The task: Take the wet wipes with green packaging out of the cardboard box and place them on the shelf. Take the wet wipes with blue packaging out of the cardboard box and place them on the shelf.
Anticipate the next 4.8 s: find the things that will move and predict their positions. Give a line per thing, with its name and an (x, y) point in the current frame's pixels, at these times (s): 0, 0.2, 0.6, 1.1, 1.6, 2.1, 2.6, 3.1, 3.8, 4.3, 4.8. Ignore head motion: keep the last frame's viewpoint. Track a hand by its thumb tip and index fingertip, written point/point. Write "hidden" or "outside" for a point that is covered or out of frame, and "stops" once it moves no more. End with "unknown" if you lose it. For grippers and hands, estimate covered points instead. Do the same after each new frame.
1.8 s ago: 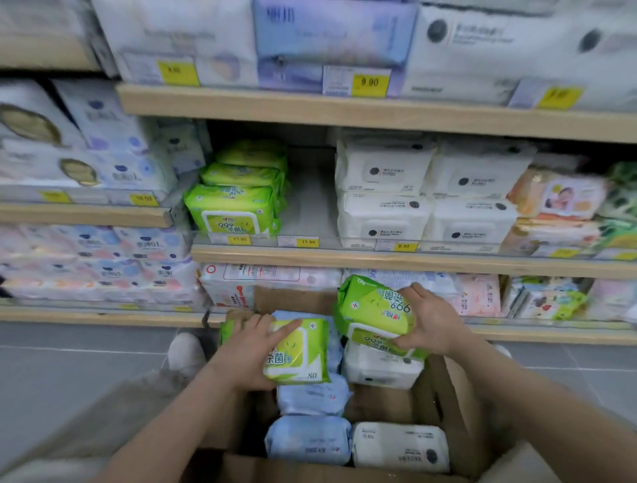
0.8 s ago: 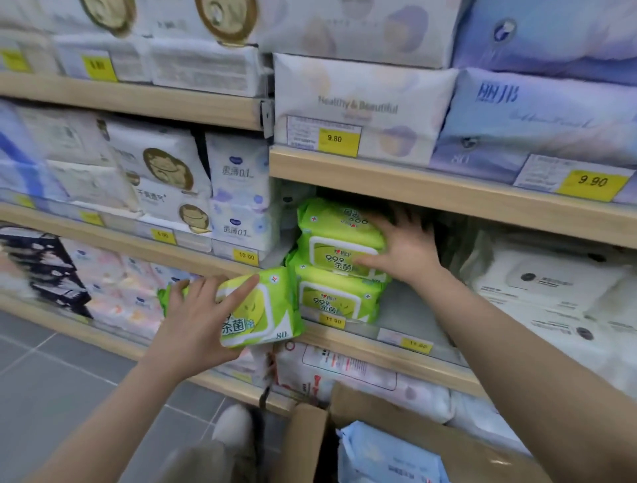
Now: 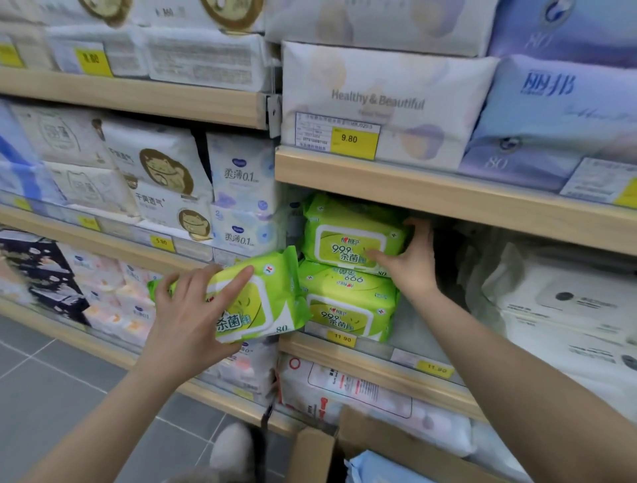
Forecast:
green wet wipes pack: (353, 236) (354, 236) (353, 235) (353, 233) (361, 230) (359, 208) stops
green wet wipes pack: (237, 299) (236, 299) (237, 299) (238, 300) (252, 286) (339, 327) (346, 246) (347, 253) stops
blue wet wipes pack: (383, 470) (383, 470) (383, 470) (383, 470) (383, 470) (383, 470) (383, 470) (383, 470) (383, 470) outside outside
left hand: (239, 352)/(244, 269) (238, 351)/(244, 267) (237, 352)/(244, 267) (250, 339)/(248, 269) (261, 327)/(265, 256) (343, 373)/(362, 288) (299, 341)/(257, 278) (293, 353)/(257, 289) outside outside outside
right hand: (365, 251)/(403, 223) (356, 263)/(401, 215) (358, 267)/(398, 220) (364, 261)/(393, 232) (370, 254)/(409, 215) (355, 361)/(383, 290) (364, 271)/(394, 219) (375, 282)/(389, 240) outside/(429, 437) outside outside

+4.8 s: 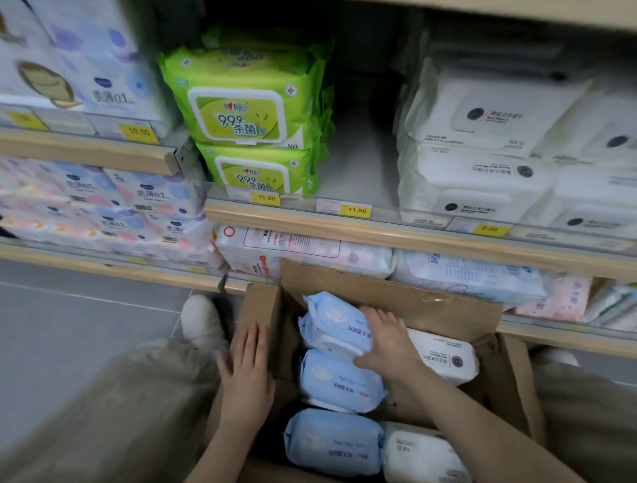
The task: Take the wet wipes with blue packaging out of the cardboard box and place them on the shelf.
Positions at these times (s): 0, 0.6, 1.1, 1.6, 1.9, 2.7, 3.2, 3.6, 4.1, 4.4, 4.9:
blue wet wipes pack: (340, 326) (426, 353) (427, 353) (430, 298) (384, 217) (348, 161) (360, 149) (360, 145) (371, 144) stops
blue wet wipes pack: (340, 381) (346, 380) (342, 380) (310, 324) (245, 269) (212, 235) (212, 237) (219, 244) (320, 254) (359, 260) (376, 269)
left hand: (265, 382)/(266, 334) (327, 433)/(354, 370) (332, 432)/(346, 374) (318, 373)/(316, 301) (262, 312)/(250, 242) (221, 274)/(211, 214) (220, 276)/(212, 217) (230, 282)/(222, 223) (331, 302)/(319, 214) (344, 294)/(335, 198) (359, 287)/(362, 214)
right hand: (355, 361)/(358, 310) (441, 386)/(448, 339) (443, 387)/(447, 338) (452, 340)/(451, 268) (419, 260)/(411, 181) (349, 181)/(336, 122) (349, 170)/(336, 129) (352, 160)/(336, 122) (338, 297)/(321, 211) (384, 291)/(379, 221) (389, 307)/(376, 217)

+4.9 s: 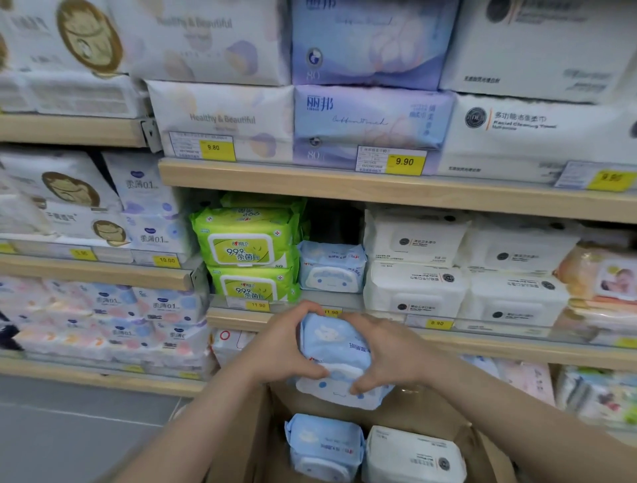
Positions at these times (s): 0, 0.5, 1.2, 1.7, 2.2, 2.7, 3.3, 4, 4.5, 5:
blue wet wipes pack: (340, 359) (316, 253) (323, 267) (331, 264) (333, 263) (330, 281) (336, 279) (334, 277) (335, 280) (328, 283)
left hand: (326, 372)/(325, 316) (258, 262)/(267, 216) (267, 284)/(265, 225) (283, 285)/(262, 226) (277, 282)/(254, 222) (275, 282)/(255, 222) (241, 288)/(222, 280) (252, 291)/(229, 270) (247, 293)/(226, 273) (276, 419)/(269, 385)
right hand: (352, 390)/(339, 317) (327, 287)/(334, 233) (337, 292)/(334, 243) (349, 280)/(334, 235) (347, 278)/(332, 238) (339, 293)/(321, 249) (274, 277)/(294, 250) (298, 279)/(308, 255) (290, 277)/(289, 262) (332, 413)/(325, 382)

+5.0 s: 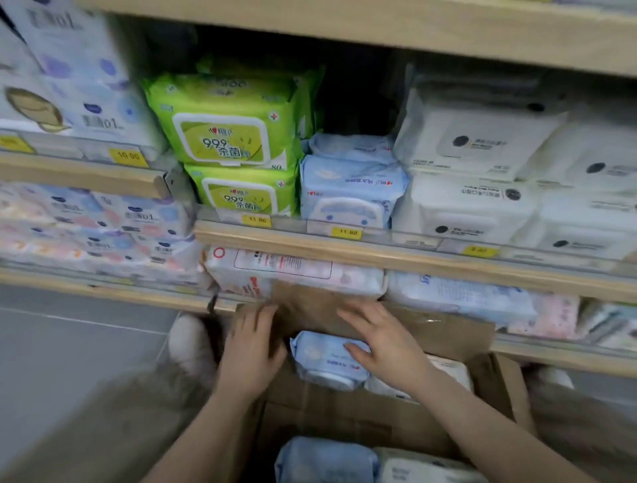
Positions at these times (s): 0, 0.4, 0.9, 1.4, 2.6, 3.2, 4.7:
blue wet wipes pack: (330, 359) (330, 358) (329, 361) (359, 380) (448, 331) (343, 132) (344, 95)
blue wet wipes pack: (326, 462) (326, 462) (326, 462) (326, 462) (309, 355) (211, 234) (348, 228)
left hand: (283, 346)/(274, 310) (275, 400)/(272, 341) (276, 397)/(273, 340) (309, 458)/(319, 396) (316, 382)/(338, 319) (205, 278)/(212, 208) (355, 199)/(333, 134)
right hand: (347, 346)/(338, 312) (343, 410)/(341, 360) (334, 399)/(322, 345) (372, 419)/(361, 362) (465, 378)/(448, 305) (370, 163)/(344, 89) (377, 260)/(378, 178)

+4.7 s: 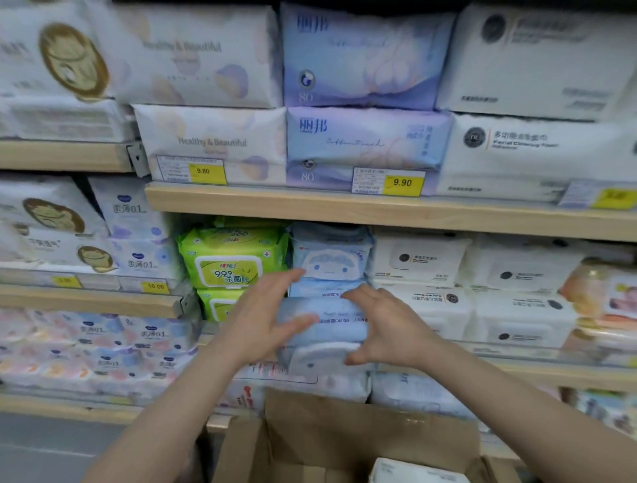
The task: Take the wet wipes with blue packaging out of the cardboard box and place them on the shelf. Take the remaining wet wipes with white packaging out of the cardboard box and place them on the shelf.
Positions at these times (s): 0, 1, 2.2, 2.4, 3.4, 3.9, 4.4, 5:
blue wet wipes pack: (323, 335) (321, 272) (317, 269) stops
white wet wipes pack: (418, 473) (418, 473) outside outside (471, 472) outside outside (557, 359)
white wet wipes pack: outside outside outside outside outside outside outside (374, 415)
left hand: (318, 316)/(304, 270) (261, 277)/(263, 243) (336, 448)/(351, 402) (338, 439)/(351, 400) outside/(368, 428) outside outside (372, 459)/(392, 391)
right hand: (344, 360)/(340, 295) (344, 284)/(332, 236) outside/(422, 471) outside/(420, 478) outside/(479, 451) outside outside/(582, 477) (576, 400)/(554, 327)

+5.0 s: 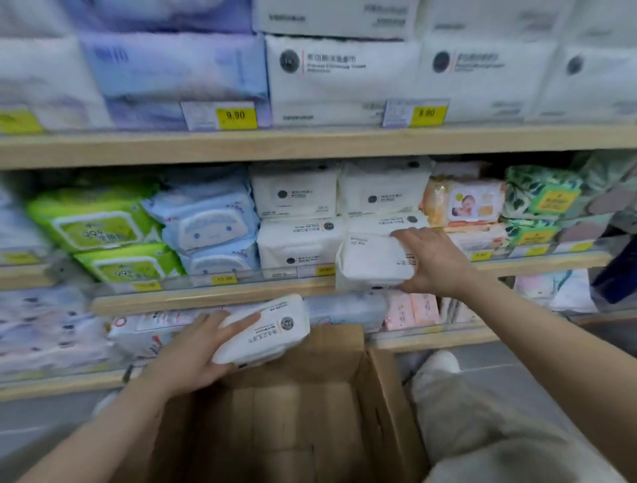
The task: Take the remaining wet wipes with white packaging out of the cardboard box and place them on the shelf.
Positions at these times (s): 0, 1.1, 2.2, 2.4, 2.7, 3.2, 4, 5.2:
white wet wipes pack: (386, 259) (394, 201) (388, 198) (388, 198) (388, 198) (388, 198) (397, 195) (393, 195)
white wet wipes pack: (259, 333) (261, 286) (272, 270) (281, 248) (287, 209) (291, 206) stops
left hand: (241, 363)/(256, 309) (244, 314)/(255, 266) (262, 287)/(258, 228) (205, 205)/(208, 180) (213, 231)/(216, 200) (215, 238)/(217, 203) (355, 248)/(373, 214) (313, 238)/(314, 191)
right hand: (401, 288)/(391, 235) (354, 219)/(353, 204) (281, 300)/(273, 238) (283, 266)/(286, 208) (285, 225)/(291, 172) (294, 215)/(288, 171) (391, 231)/(401, 194) (362, 218)/(370, 180)

